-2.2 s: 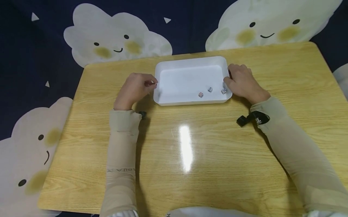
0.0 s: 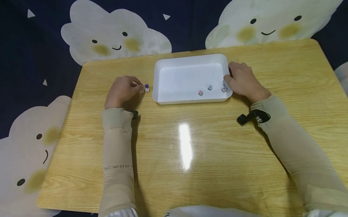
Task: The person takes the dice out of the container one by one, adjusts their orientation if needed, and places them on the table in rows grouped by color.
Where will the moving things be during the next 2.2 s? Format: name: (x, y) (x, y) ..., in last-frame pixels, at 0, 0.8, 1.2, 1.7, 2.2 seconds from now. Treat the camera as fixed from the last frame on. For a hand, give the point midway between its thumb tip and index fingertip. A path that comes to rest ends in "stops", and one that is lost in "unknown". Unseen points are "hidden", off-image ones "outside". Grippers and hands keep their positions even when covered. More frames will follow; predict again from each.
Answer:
left hand: (144, 87) (149, 79) (164, 79) (185, 80) (198, 82)

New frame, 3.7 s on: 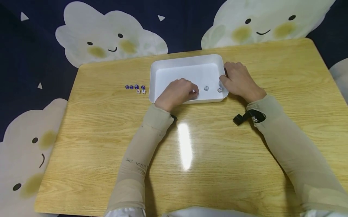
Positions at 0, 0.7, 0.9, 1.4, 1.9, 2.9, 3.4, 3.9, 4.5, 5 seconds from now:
white die: (195, 92) (193, 92) (193, 93) (188, 89) (178, 89) (161, 82) (151, 80) (142, 80) (134, 83) (131, 85)
left hand: (199, 96) (197, 97) (197, 96) (192, 91) (184, 92) (166, 84) (156, 82) (146, 81) (138, 83) (136, 87)

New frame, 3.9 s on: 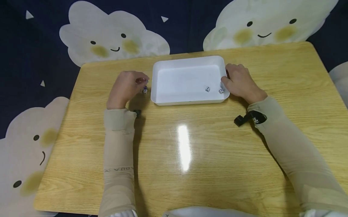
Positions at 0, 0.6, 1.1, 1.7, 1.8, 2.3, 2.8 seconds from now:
white die: (145, 80) (136, 83) (133, 85) (134, 88) (134, 89) stops
left hand: (148, 81) (140, 83) (138, 87) (137, 90) (137, 90) (138, 91) (135, 84)

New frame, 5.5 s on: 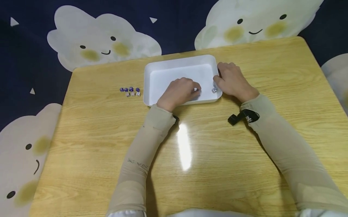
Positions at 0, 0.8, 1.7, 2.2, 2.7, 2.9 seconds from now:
white die: (196, 90) (192, 91) (192, 90) (183, 91) (175, 88) (171, 87)
left hand: (201, 92) (196, 93) (197, 94) (188, 93) (181, 90) (177, 88)

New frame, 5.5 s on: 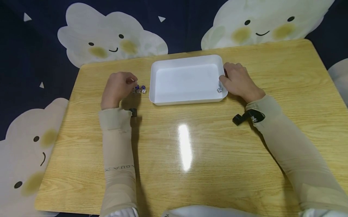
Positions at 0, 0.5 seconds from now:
white die: (134, 81) (128, 85)

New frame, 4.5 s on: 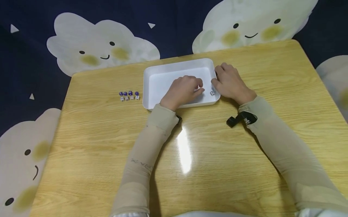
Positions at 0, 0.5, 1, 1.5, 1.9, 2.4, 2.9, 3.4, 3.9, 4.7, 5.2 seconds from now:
white die: (213, 93) (213, 93) (213, 93) (213, 93) (213, 93) (211, 91) (207, 93) (198, 93) (183, 92) (169, 90) (159, 88)
left hand: (203, 89) (210, 94) (211, 97) (213, 97) (213, 96) (212, 96) (210, 98) (201, 96) (188, 94) (174, 92) (165, 88)

